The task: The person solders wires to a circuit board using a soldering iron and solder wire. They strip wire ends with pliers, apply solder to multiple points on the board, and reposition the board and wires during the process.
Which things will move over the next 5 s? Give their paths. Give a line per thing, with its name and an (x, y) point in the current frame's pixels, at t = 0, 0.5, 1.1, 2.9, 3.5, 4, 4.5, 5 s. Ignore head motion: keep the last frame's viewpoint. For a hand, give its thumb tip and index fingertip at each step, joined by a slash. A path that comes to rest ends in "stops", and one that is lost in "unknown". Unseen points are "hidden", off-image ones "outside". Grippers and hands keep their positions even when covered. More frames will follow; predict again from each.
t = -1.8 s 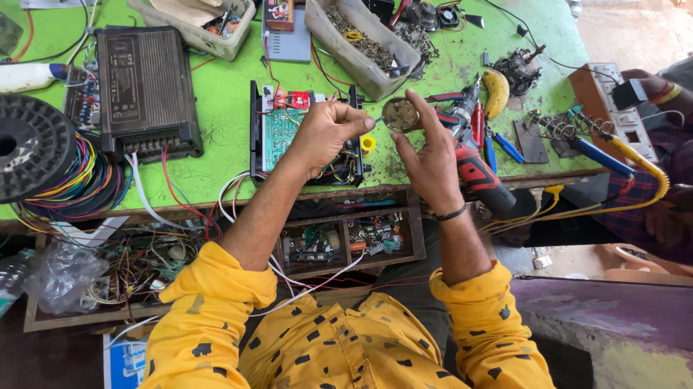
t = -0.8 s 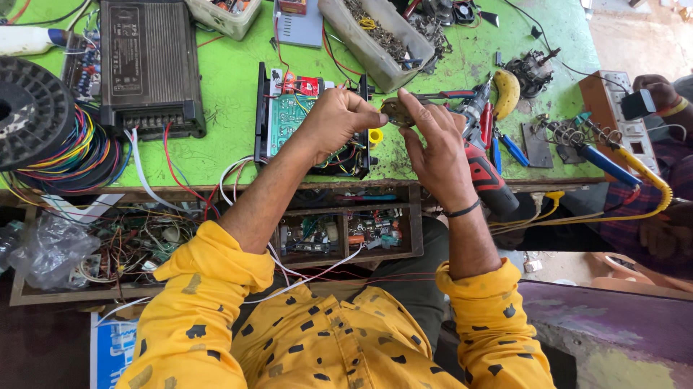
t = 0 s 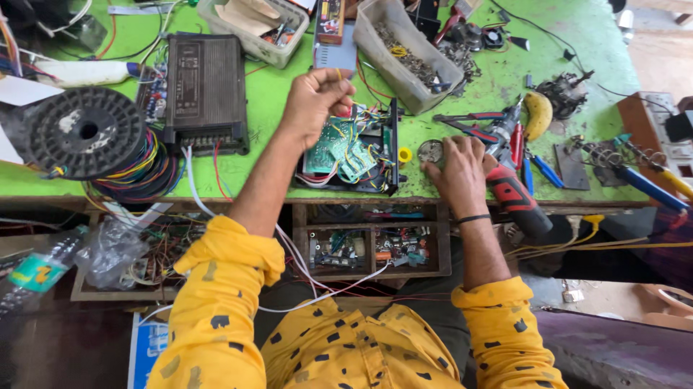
blue-handled soldering iron: (641, 183) (641, 183) (641, 183) hidden hidden (625, 291) (460, 174) (450, 158)
small yellow solder wire spool: (404, 156) (404, 156) (404, 156) (404, 156) (404, 156) (404, 156) (404, 156) (418, 165)
twisted yellow and blue wires: (361, 110) (349, 125) (348, 134) (335, 142) (329, 136) (325, 140) (319, 139) (332, 132)
left hand: (358, 74)/(360, 72) (345, 132)/(350, 125) (344, 143)/(345, 135) (336, 155)/(335, 149) (332, 148)/(326, 143) (326, 153)/(322, 147) (320, 150)/(317, 143) (335, 144)/(332, 137)
right hand: (422, 162)/(443, 135) (349, 174)/(351, 140) (356, 159)/(369, 142) (544, 241)/(555, 228) (614, 190)/(599, 186) (636, 308)/(634, 289) (438, 190)/(434, 165) (413, 173)/(423, 150)

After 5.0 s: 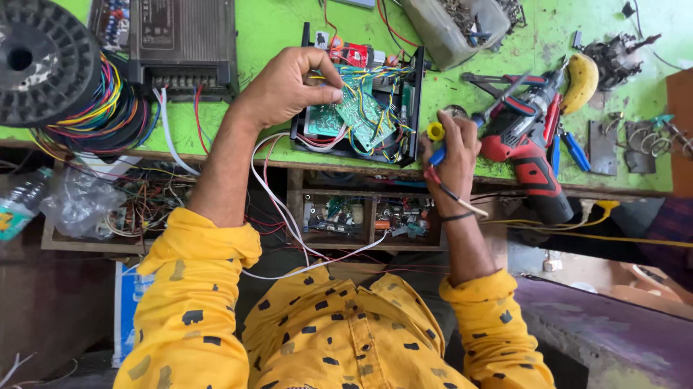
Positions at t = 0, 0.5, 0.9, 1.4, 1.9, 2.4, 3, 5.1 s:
blue-handled soldering iron: (471, 124) (461, 129) (459, 132) (467, 138) (570, 234) (483, 233) (475, 228) (473, 223)
small yellow solder wire spool: (435, 131) (435, 133) (434, 135) (433, 137) (436, 146) stops
left hand: (343, 96)/(340, 87) (344, 96)/(342, 86) (347, 94)/(343, 85) (345, 93)/(342, 84) (334, 102)/(329, 92) (329, 101)/(326, 92) (326, 100)/(328, 91) unknown
right hand: (426, 138)/(441, 112) (435, 151)/(432, 131) (430, 148)/(431, 130) (438, 159)/(437, 130) (551, 246)/(571, 229) (471, 252)/(488, 245) (468, 249)/(483, 242) (472, 245)/(488, 238)

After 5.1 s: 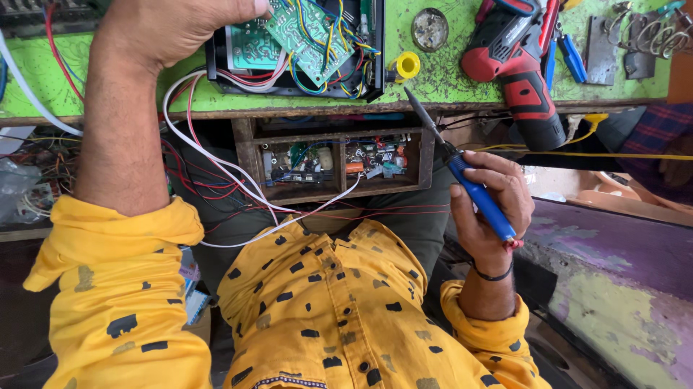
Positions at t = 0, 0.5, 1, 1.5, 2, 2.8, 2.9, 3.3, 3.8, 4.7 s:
blue-handled soldering iron: (459, 169) (544, 169) (411, 108) (401, 99) (401, 97) (430, 116) (433, 118) (446, 126) (470, 137) (452, 121)
right hand: (452, 183)/(470, 173) (562, 191)/(577, 171) (411, 117)/(438, 96) (406, 108)/(428, 90) (406, 106)/(432, 91) (438, 127)/(469, 114) (439, 129)/(471, 114) (454, 139)/(481, 128) (479, 148)/(502, 137) (462, 136)/(492, 121)

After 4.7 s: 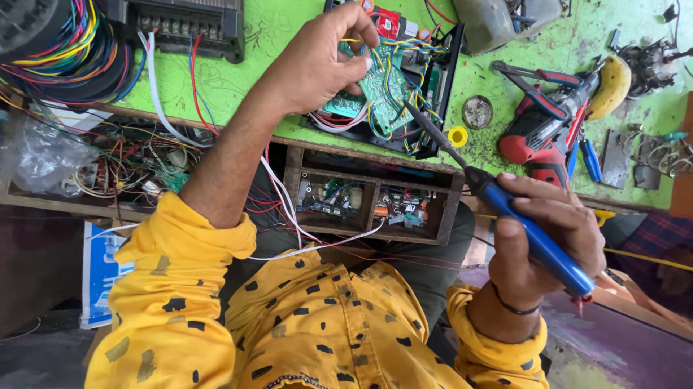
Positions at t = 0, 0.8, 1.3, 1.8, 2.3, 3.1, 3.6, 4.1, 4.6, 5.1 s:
blue-handled soldering iron: (498, 198) (471, 152) (462, 152) (459, 149) (490, 168) (523, 253) (484, 242) (483, 237) (485, 235) (498, 241)
small green circuit board: (388, 99) (392, 104) (393, 104) (393, 104) (391, 103) (374, 98) (373, 100) (373, 102) (374, 104) (375, 109)
twisted yellow and blue wires: (365, 48) (369, 52) (368, 52) (367, 53) (366, 53) (349, 53) stops
left hand: (370, 62)/(371, 41) (371, 70)/(375, 46) (369, 70)/(374, 46) (369, 71)/(374, 47) (369, 71)/(371, 48) (350, 68)/(350, 47) (351, 73)/(351, 45) (349, 73)/(349, 46) (350, 78)/(350, 49) (353, 78)/(356, 52)
right hand: (506, 212)/(531, 205) (475, 156)/(493, 151) (462, 153)/(481, 153) (464, 149)/(481, 149) (498, 175)/(518, 164) (533, 256)/(541, 253) (474, 249)/(490, 244) (473, 244)/(490, 239) (478, 244)/(492, 240) (498, 247)/(511, 243)

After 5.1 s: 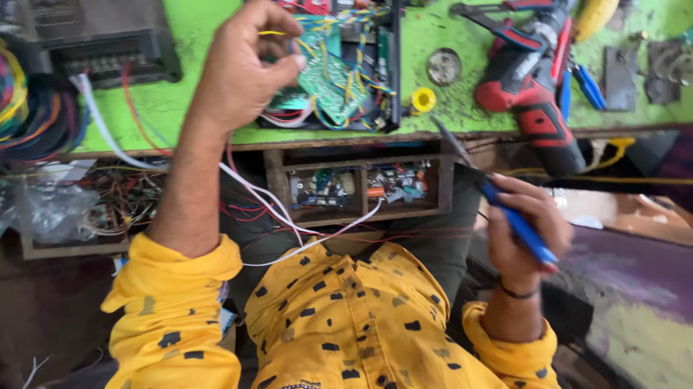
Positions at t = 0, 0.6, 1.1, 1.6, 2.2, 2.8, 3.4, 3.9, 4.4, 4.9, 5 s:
blue-handled soldering iron: (495, 198) (506, 173) (496, 185) (468, 169) (461, 163) (434, 127) (418, 118) (413, 116) (414, 118) (459, 144) (488, 157)
twisted yellow and blue wires: (290, 38) (299, 28) (321, 50) (317, 55) (324, 53) (315, 49) stops
left hand: (303, 62)/(296, 33) (285, 39)/(303, 24) (311, 73)/(318, 59) (312, 71)/(313, 63) (319, 75)/(317, 66) (313, 59)/(312, 52) (312, 60)/(312, 50) (311, 63)/(312, 54) stops
right hand: (496, 204)/(509, 197) (535, 195)/(547, 183) (510, 203)/(527, 193) (474, 184)/(497, 167) (464, 176)/(487, 157) (437, 128)/(455, 115) (419, 116)/(435, 105) (414, 117)/(431, 103) (417, 118)/(434, 108) (470, 151)/(488, 141) (501, 170)/(519, 159)

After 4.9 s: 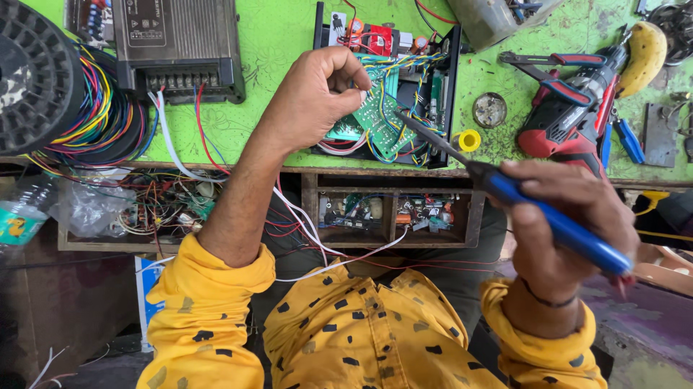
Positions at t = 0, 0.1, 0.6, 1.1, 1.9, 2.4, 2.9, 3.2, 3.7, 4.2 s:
blue-handled soldering iron: (509, 191) (536, 207) (568, 246) (523, 231) (523, 227) (590, 242) (488, 180) (481, 175) (478, 170) (499, 183)
small green circuit board: (386, 123) (386, 123) (373, 123) (366, 122) (368, 124) (382, 127) (391, 130) stops
twisted yellow and blue wires: (368, 82) (369, 81) (355, 89) (349, 90) (349, 90) (356, 96) (363, 93) stops
left hand: (363, 97)/(363, 90) (364, 97)/(363, 90) (351, 99)/(348, 91) (344, 96)/(340, 91) (345, 96)/(343, 90) (353, 105)/(359, 94) (362, 103)/(368, 93) (366, 103)/(371, 96) stops
right hand: (522, 201)/(537, 191) (552, 223)/(566, 212) (587, 256)/(592, 252) (524, 240)/(537, 236) (525, 234)/(538, 231) (619, 257)/(620, 242) (501, 188)/(516, 176) (493, 183)/(509, 172) (489, 176)/(504, 164) (520, 198)/(534, 184)

